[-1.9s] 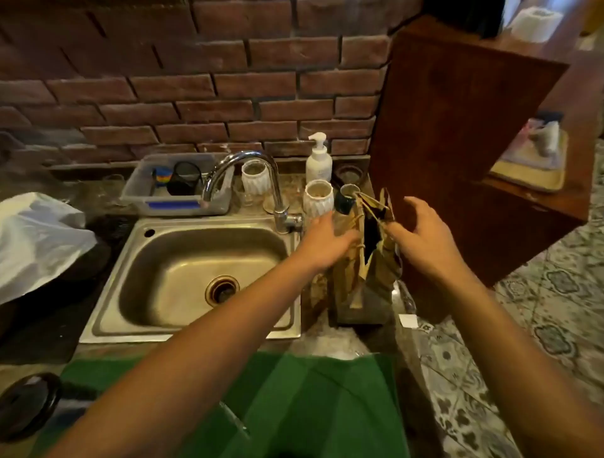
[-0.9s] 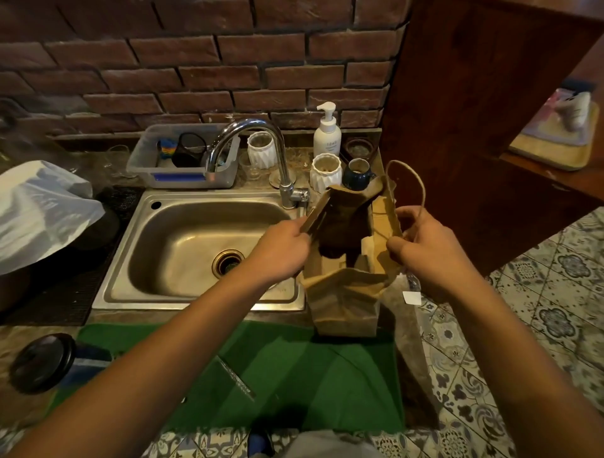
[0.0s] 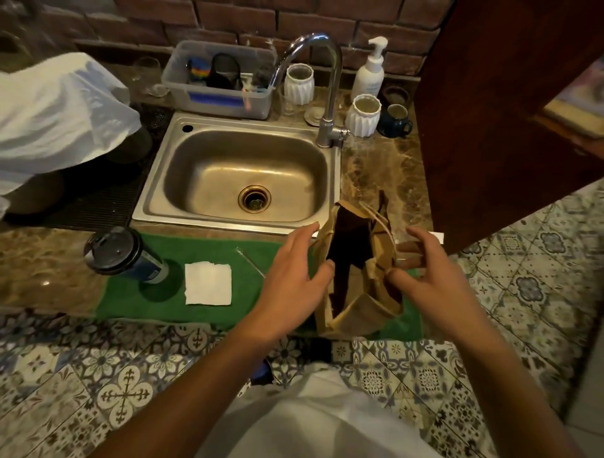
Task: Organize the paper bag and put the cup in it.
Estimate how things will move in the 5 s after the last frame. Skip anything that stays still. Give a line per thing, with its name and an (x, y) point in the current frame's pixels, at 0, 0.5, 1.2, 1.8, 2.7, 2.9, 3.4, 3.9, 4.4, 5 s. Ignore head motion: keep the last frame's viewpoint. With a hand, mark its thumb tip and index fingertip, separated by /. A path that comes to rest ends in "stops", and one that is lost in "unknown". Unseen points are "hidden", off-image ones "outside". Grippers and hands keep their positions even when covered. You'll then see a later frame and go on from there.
brown paper bag: (357, 274) (351, 276) (351, 276) (351, 276) (351, 276) (351, 276) (359, 288) (358, 279) (365, 285) (370, 288)
blue cup with black lid: (126, 256) (126, 256) (123, 250) (126, 251) (318, 189) (391, 195) (421, 217) (437, 214) (432, 204) (406, 242)
left hand: (332, 257)/(317, 218) (178, 247)/(156, 211) (112, 263)/(83, 233) (114, 272)/(89, 239) (239, 191)/(216, 137) (300, 227)/(284, 198) (359, 244)/(330, 193) (365, 226)/(339, 204) (344, 240)/(341, 194) (337, 239)/(333, 190)
right hand: (386, 271)/(405, 223) (187, 217)/(197, 143) (102, 276)/(117, 218) (115, 277)/(118, 224) (309, 218)/(344, 126) (405, 213)/(419, 136) (428, 236)/(436, 166) (457, 239)/(460, 160) (452, 241)/(454, 150) (405, 283)/(388, 199)

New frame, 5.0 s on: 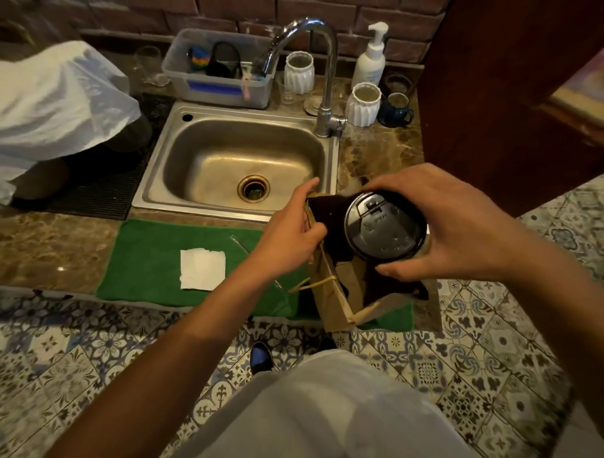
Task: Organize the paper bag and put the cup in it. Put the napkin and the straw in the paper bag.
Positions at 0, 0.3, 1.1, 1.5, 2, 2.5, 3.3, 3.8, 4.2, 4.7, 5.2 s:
brown paper bag: (357, 276) (352, 270) (354, 271) (346, 274) (345, 274) (355, 259) stops
blue cup with black lid: (383, 228) (366, 222) (359, 246) (330, 245) (330, 242) (353, 243) stops
white napkin: (202, 269) (202, 269) (202, 269) (202, 269) (202, 269) (202, 269) (211, 271) (201, 271) (187, 254) (228, 225) (289, 219)
wrapped straw: (247, 253) (247, 253) (247, 253) (247, 253) (247, 253) (247, 252) (246, 251) (249, 264) (225, 247) (327, 214) (460, 235)
left hand: (322, 226)/(319, 177) (326, 226)/(318, 179) (319, 230)/(313, 178) (311, 230)/(302, 179) (304, 231)/(296, 187) (225, 232)/(232, 220) (196, 266)/(179, 252) (186, 262)/(187, 264) (169, 249)/(169, 236) (214, 214)/(199, 172) (273, 208)/(257, 157)
right hand: (378, 267)/(365, 183) (362, 263)/(349, 180) (367, 279)/(343, 214) (329, 270)/(323, 219) (326, 243)/(334, 210) (232, 248)/(238, 231) (262, 285)/(271, 277) (275, 277)/(277, 275) (248, 277)/(251, 279) (340, 285)/(339, 247) (468, 237)/(446, 222)

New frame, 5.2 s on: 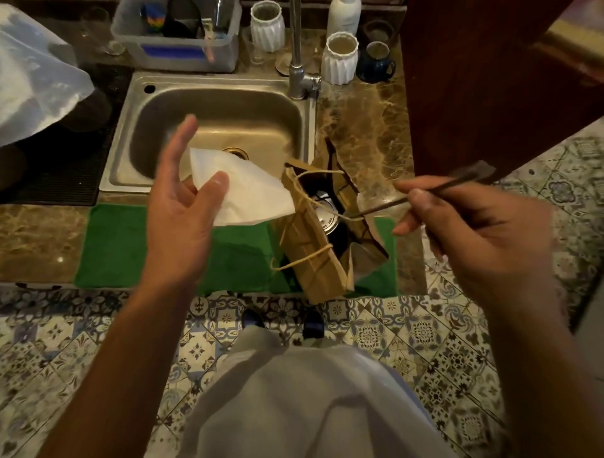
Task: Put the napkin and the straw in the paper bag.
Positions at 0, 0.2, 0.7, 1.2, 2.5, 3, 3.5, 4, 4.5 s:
brown paper bag: (330, 231) (330, 231) (330, 231) (330, 231) (316, 245) (318, 236) (312, 223) (310, 225) (324, 229)
white napkin: (242, 191) (247, 161) (258, 157) (285, 186) (317, 200) (313, 211) (324, 236) (304, 253) hidden
wrapped straw: (420, 194) (433, 182) (382, 213) hidden hidden hidden hidden hidden hidden
left hand: (221, 180)/(193, 122) (225, 171)/(195, 109) (244, 183)/(222, 129) (291, 196)/(260, 129) (317, 251)/(308, 223) (301, 252)/(294, 204) (291, 249)/(282, 183) (297, 242)/(283, 180) (261, 194)/(249, 135)
right hand: (425, 195)/(403, 180) (445, 174)/(432, 160) (385, 212)/(375, 195) (339, 204)/(325, 237) (348, 198)/(341, 189) (338, 220)/(346, 207) (360, 234)/(344, 234) (339, 229)/(320, 213) (330, 266)/(363, 195)

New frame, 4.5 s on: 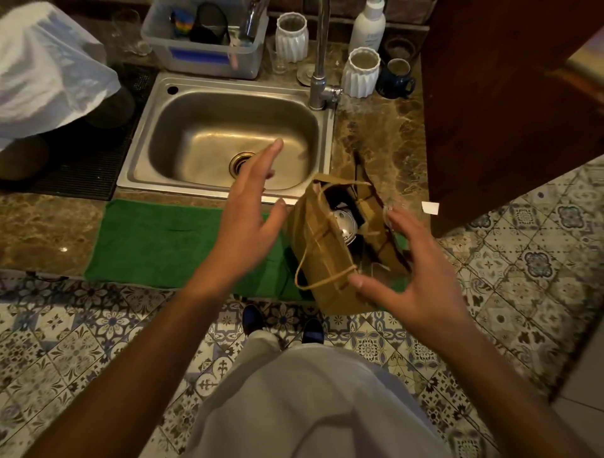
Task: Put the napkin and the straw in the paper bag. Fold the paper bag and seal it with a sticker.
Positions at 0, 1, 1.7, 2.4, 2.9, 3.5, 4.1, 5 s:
brown paper bag: (344, 241) (340, 244) (331, 242) (326, 243) (324, 243) (313, 233) (331, 223) (349, 222)
left hand: (282, 202)/(276, 143) (309, 209)/(315, 191) (272, 210)/(288, 209) (321, 209)/(307, 216) (319, 209)/(313, 210) (287, 202)/(296, 192) (302, 182)/(302, 192) (308, 190)/(310, 201)
right hand: (349, 279)/(384, 210) (390, 240)/(390, 216) (378, 221)/(372, 199) (370, 214)/(371, 194) (330, 211)/(333, 198) (350, 199)/(350, 186) (379, 185)/(376, 179) (429, 208)/(437, 220)

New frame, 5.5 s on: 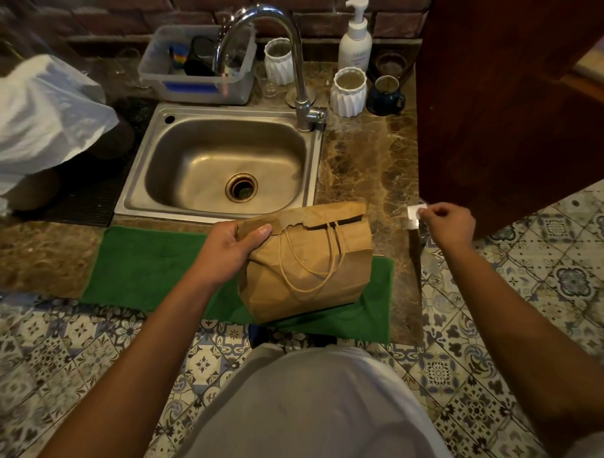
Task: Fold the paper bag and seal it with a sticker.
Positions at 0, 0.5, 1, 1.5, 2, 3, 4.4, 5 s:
brown paper bag: (306, 261) (304, 268) (297, 266) (294, 265) (294, 260) (292, 260) (288, 260) (287, 261)
small white sticker: (416, 212) (303, 223) (292, 229) (292, 232) (291, 230) (290, 229) (277, 226) (276, 227)
left hand: (268, 227)/(270, 239) (270, 226)/(272, 235) (268, 224)/(270, 234) (268, 228)/(267, 240) (267, 227)/(265, 239) (266, 225)/(265, 235) (250, 230)/(253, 229) (231, 227)/(234, 202)
right hand: (421, 210)/(423, 212) (303, 221)/(305, 214) (289, 221)/(297, 215) (285, 229)/(294, 195) (286, 229)/(299, 220) (281, 228)/(303, 216) (330, 221)/(323, 219) (329, 215)/(322, 197)

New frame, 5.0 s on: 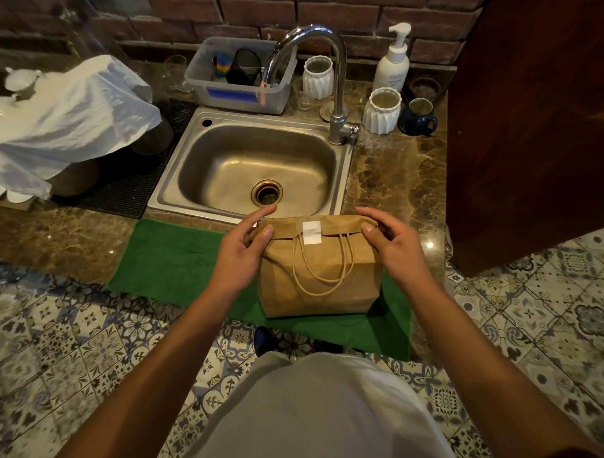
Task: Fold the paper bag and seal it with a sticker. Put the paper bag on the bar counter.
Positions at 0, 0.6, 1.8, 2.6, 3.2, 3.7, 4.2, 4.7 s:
brown paper bag: (320, 266) (329, 253) outside hidden hidden hidden hidden hidden
small white sticker: (312, 232) (335, 215) outside hidden hidden hidden hidden hidden
left hand: (270, 228)/(275, 204) (293, 193)/(305, 177) outside unknown
right hand: (364, 225)/(358, 207) (400, 228)/(400, 205) outside unknown

